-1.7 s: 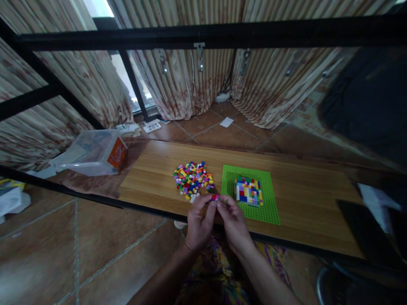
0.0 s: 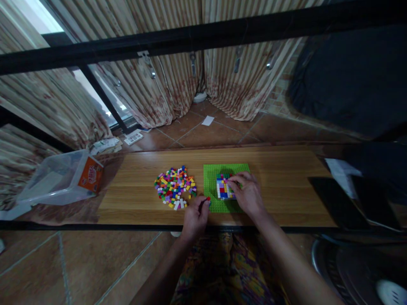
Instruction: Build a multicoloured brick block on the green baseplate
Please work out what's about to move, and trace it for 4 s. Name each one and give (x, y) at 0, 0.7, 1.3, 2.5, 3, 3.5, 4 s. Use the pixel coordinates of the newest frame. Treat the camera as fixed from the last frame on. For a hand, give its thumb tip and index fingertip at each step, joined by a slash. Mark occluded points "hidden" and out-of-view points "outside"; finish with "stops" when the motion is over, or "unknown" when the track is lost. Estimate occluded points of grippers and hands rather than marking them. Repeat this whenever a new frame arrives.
small red brick: (208, 198) (208, 199) (209, 199) (208, 201) (224, 189) (227, 183) (230, 179)
right hand: (228, 180)/(226, 182) (231, 179)/(230, 180) (227, 179)/(230, 177) (210, 201)/(208, 200) (226, 192)/(224, 190) (227, 182)/(227, 183) (233, 182)/(231, 179)

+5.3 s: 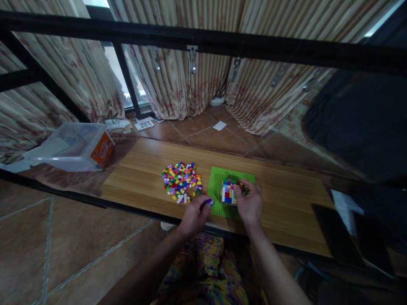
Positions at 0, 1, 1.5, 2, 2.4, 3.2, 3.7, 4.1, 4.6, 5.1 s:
small lavender brick: (211, 203) (211, 205) (240, 190) (236, 188) (237, 187) (239, 186) (238, 188) (239, 188) hidden hidden
right hand: (237, 185)/(240, 182) (214, 206)/(211, 208) (242, 192)/(238, 190) (238, 190)/(236, 189) (240, 189)/(238, 187) (240, 187)/(238, 187) (239, 187)/(237, 187) (240, 188)/(237, 187) (216, 206)/(213, 200) (214, 205)/(210, 203)

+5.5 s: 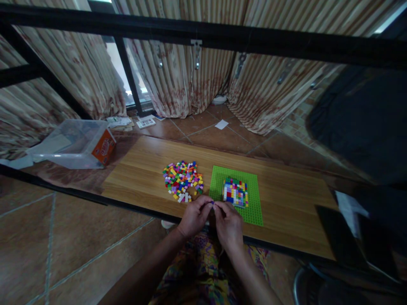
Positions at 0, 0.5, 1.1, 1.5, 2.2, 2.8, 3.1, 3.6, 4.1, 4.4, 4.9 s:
small purple brick: (212, 202) (238, 194) (243, 188) (241, 187) (243, 186) (241, 186) (242, 185) hidden hidden hidden hidden
small dark brick: hidden hidden hidden hidden hidden hidden hidden (210, 202) (212, 202) (242, 186) (242, 182)
left hand: (211, 205)/(214, 206) (211, 205)/(214, 204) (212, 205)/(214, 204) (212, 205)/(214, 204) (212, 205)/(214, 204) (212, 205)/(214, 205) (212, 205)/(214, 204) (209, 206)/(213, 196) (210, 206)/(214, 199) stops
right hand: (215, 205)/(212, 205) (239, 200)/(235, 197) (246, 190)/(242, 190) (243, 189)/(240, 188) (246, 189)/(243, 186) (242, 186)/(242, 185) (242, 186)/(242, 185) (215, 202)/(212, 199) (215, 203)/(212, 203) (244, 192)/(240, 188) (246, 182)/(240, 182)

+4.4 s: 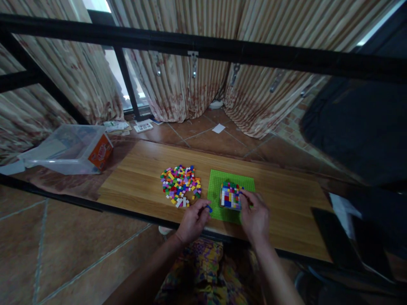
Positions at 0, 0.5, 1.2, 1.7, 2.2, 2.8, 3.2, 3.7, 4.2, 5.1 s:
small blue brick: (209, 209) (209, 209) (210, 209) (210, 209) (210, 209) (210, 208) (209, 207) (225, 203) (246, 186) (243, 187)
right hand: (241, 195)/(237, 192) (243, 186)/(238, 185) (242, 186)/(236, 188) (242, 185)/(237, 187) (242, 185)/(237, 186) (250, 190)/(244, 188) (215, 210)/(210, 205) (228, 206)/(225, 203) (251, 189)/(246, 187) (247, 190)/(241, 188)

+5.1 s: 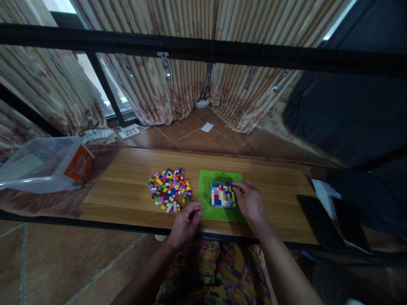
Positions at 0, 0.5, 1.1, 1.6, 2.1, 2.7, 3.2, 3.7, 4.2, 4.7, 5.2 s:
small blue brick: (231, 185) (230, 185) (233, 183) (231, 183) (234, 182) (231, 183) (228, 184) (209, 202) (215, 200) (229, 183) (229, 182)
right hand: (235, 187)/(230, 186) (233, 186)/(228, 186) (237, 184)/(232, 184) (234, 183)/(229, 186) (237, 184)/(233, 181) (232, 186)/(228, 181) (230, 183)/(226, 187) (213, 201)/(207, 203) (218, 202)/(213, 198) (233, 183)/(227, 184) (230, 184)/(228, 181)

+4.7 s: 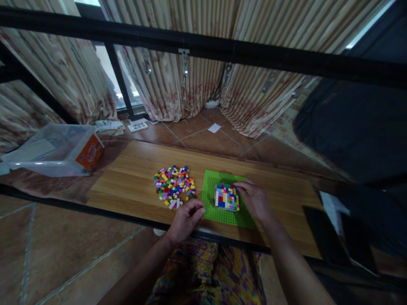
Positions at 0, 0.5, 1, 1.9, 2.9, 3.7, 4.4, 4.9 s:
small blue brick: (234, 186) (234, 185) (235, 186) (201, 210) (234, 191) (238, 189) (234, 188) hidden
right hand: (238, 186)/(232, 186) (236, 187)/(233, 184) (236, 188)/(235, 182) (203, 213)/(198, 210) (236, 189)/(235, 192) (240, 189)/(238, 192) (235, 186)/(238, 191) (251, 187)/(247, 191)

